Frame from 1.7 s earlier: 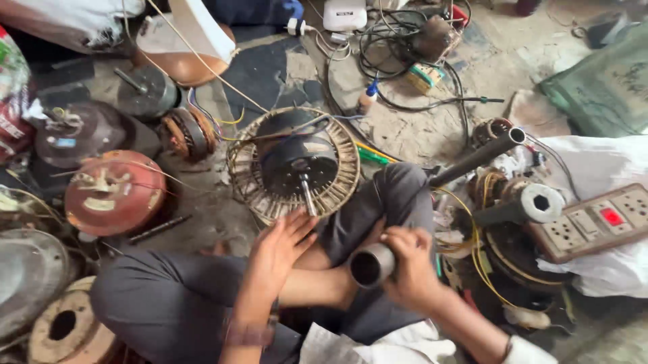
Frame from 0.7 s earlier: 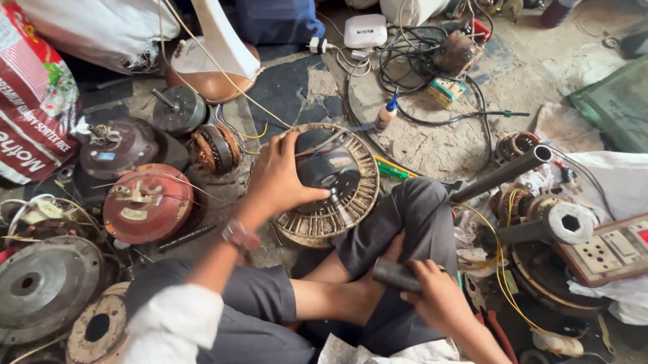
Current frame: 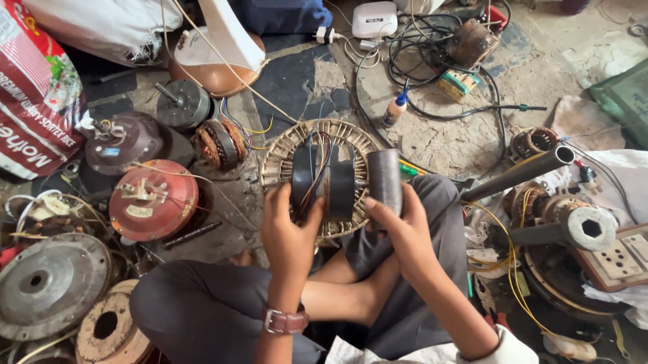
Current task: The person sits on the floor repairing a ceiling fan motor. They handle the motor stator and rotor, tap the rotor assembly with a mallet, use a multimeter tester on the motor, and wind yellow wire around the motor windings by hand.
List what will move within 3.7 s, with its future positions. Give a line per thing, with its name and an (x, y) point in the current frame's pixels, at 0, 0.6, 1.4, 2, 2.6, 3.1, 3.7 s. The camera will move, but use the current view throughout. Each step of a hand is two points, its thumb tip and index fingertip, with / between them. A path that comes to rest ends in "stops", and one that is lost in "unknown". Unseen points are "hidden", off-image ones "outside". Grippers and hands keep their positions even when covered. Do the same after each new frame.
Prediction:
black fan motor with shaft and wires: (324, 184) (325, 182) (322, 213) (328, 161) (327, 163) (325, 166) (323, 159)
short metal pipe: (385, 182) (395, 167) (381, 194) (374, 137) (373, 135) (372, 144) (447, 149)
left hand: (319, 198)/(292, 183) (296, 162)/(286, 149) (323, 219)/(292, 180) (276, 160)/(272, 170) (211, 190)/(217, 186) (278, 208)/(270, 215) (307, 173)/(296, 164)
right hand: (371, 201)/(379, 188) (391, 173)/(384, 183) (375, 204)/(374, 196) (374, 142)/(371, 141) (378, 143)/(369, 141) (375, 155)/(371, 144) (442, 164)/(440, 166)

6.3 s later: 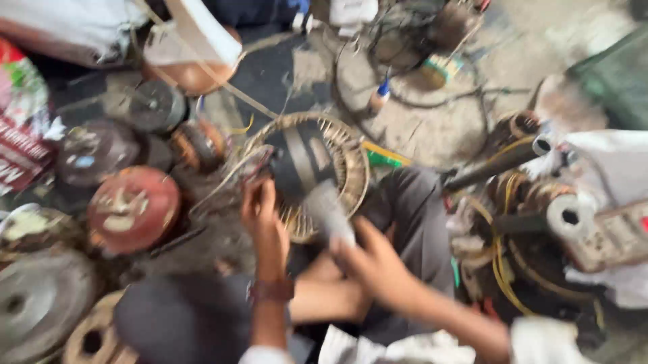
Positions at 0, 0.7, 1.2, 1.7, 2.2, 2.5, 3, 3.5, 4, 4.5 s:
black fan motor with shaft and wires: (300, 162) (301, 162) (299, 161) (288, 168) (278, 160) (299, 160) (294, 155) (297, 143) (299, 139) (301, 147)
short metal pipe: (329, 215) hidden hidden hidden hidden hidden hidden hidden (367, 278) (367, 278)
left hand: (270, 182)/(271, 179) (268, 191)/(266, 187) (267, 189)/(267, 182) (251, 185)/(248, 171) (232, 171)/(233, 156) (304, 172)/(262, 150) (327, 173)/(260, 146) (330, 158)/(262, 140) (333, 153)/(265, 136) (333, 169)/(266, 137)
right hand: (348, 233)/(354, 220) (355, 149)/(353, 134) (380, 131)/(365, 145) (369, 132)/(362, 158) (354, 125)/(353, 155) (390, 155)/(369, 155) (384, 145)/(373, 175) (392, 150)/(374, 163) (367, 135)/(360, 140) (350, 169)/(358, 166)

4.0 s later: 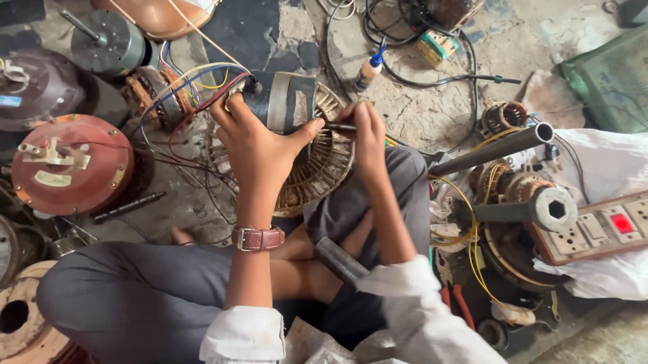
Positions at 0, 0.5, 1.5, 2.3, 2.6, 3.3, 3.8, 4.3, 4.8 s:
black fan motor with shaft and wires: (279, 103) (281, 113) (284, 120) (282, 120) (275, 125) (277, 123) (273, 121) (272, 126) (266, 112)
short metal pipe: (341, 262) (341, 262) (342, 263) (579, 128) (345, 204) (363, 203) (380, 202) (348, 228) (322, 249)
left hand: (318, 123)/(240, 93) (316, 141)/(242, 94) (314, 147)/(230, 110) (304, 167)/(231, 121) (312, 170)/(226, 135) (307, 167)/(237, 142) (303, 158)/(232, 139) (304, 165)/(234, 147) (301, 150)/(227, 134)
right hand: (356, 108)/(347, 113) (333, 144)/(341, 142) (348, 246)/(369, 219) (469, 161)/(463, 154) (355, 216)/(351, 211) (458, 175)/(471, 151) (348, 230)/(338, 199) (426, 182)/(434, 164) (340, 256)/(338, 224)

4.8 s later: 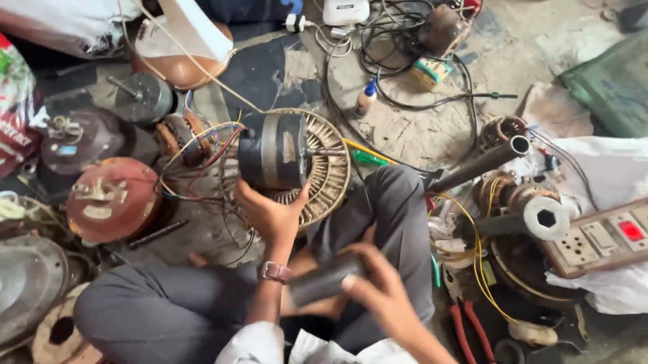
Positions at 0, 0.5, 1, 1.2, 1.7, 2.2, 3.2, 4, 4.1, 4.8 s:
black fan motor with shaft and wires: (273, 152) (240, 158) (253, 145) (249, 145) (239, 124) (249, 121) (262, 132) (271, 136) (263, 134) (251, 138)
short metal pipe: (326, 280) (320, 239) hidden hidden hidden hidden hidden hidden hidden hidden
left hand: (307, 184)/(240, 175) (276, 194)/(202, 181) (282, 181)/(219, 166) (270, 176)/(215, 158) (266, 141)/(193, 130) (272, 139)/(210, 129) (279, 151)/(219, 132) (278, 169)/(221, 124) (278, 169)/(217, 124) (270, 170)/(212, 123)
right hand: (343, 286)/(342, 255) (323, 177)/(326, 159) (318, 137)/(315, 133) (336, 134)/(319, 145) (331, 133)/(316, 144) (344, 111)/(329, 120) (317, 148)/(314, 139) (307, 165)/(309, 165) (314, 160)/(306, 172) (281, 243)/(276, 217)

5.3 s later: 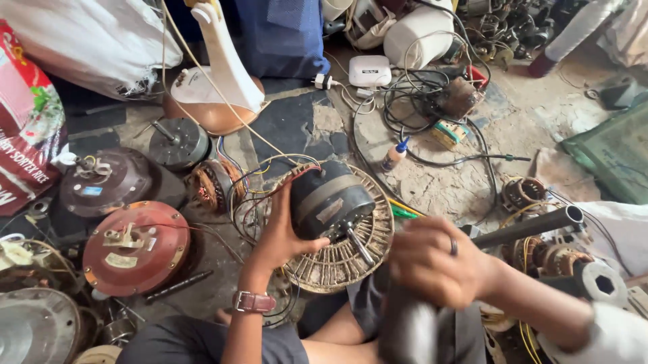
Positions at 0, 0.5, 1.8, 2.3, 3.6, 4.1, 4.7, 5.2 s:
black fan motor with shaft and wires: (330, 201) (325, 204) (332, 202) (353, 209) (345, 206) (329, 210) (328, 216) (333, 215)
short metal pipe: (410, 318) (405, 231) (412, 312) (412, 312) (412, 312) (412, 312) (423, 201) (401, 237)
left hand: (328, 246)/(289, 172) (322, 241)/(299, 168) (350, 236)/(294, 190) (358, 243)/(313, 195) (367, 243)/(304, 214) (356, 247)/(290, 228) (354, 253)/(291, 242) (357, 249)/(307, 237)
right hand: (403, 252)/(394, 235) (419, 250)/(418, 222) (369, 248)/(374, 234) (372, 238)/(372, 231) (387, 223)/(386, 225) (399, 289)/(406, 247) (428, 228)/(417, 226) (415, 250)/(397, 260)

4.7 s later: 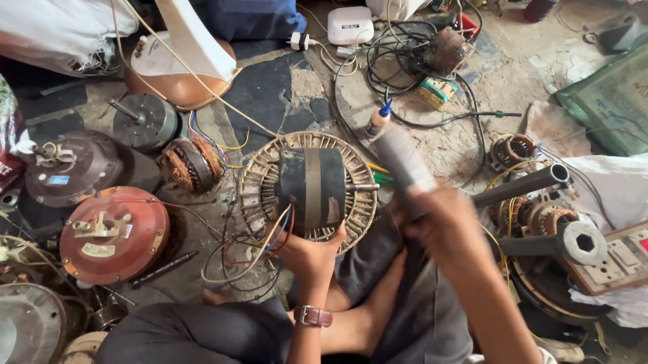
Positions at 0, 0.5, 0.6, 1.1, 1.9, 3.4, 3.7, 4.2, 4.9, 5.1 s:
black fan motor with shaft and wires: (312, 187) (316, 185) (318, 184) (320, 182) (309, 182) (306, 178) (313, 172) (311, 168) (309, 170) (320, 165)
short metal pipe: (404, 167) (381, 206) (385, 205) (472, 228) (371, 222) (407, 310) (401, 306) (393, 301) (383, 294) (417, 267)
left hand: (341, 221)/(275, 216) (344, 217)/(290, 209) (343, 214)/(285, 214) (347, 214)/(280, 212) (341, 214)/(277, 217) (340, 212)/(272, 208) (331, 217)/(275, 205) (326, 219)/(278, 202) (319, 144)/(314, 111) (329, 128)/(318, 121)
right hand: (411, 193)/(401, 192) (398, 218)/(381, 228) (415, 213)/(395, 221) (446, 220)/(436, 219) (412, 238)/(410, 236) (367, 164)/(365, 158) (373, 166)/(370, 150) (367, 152)/(367, 152) (395, 316)/(396, 274) (406, 289)/(409, 263)

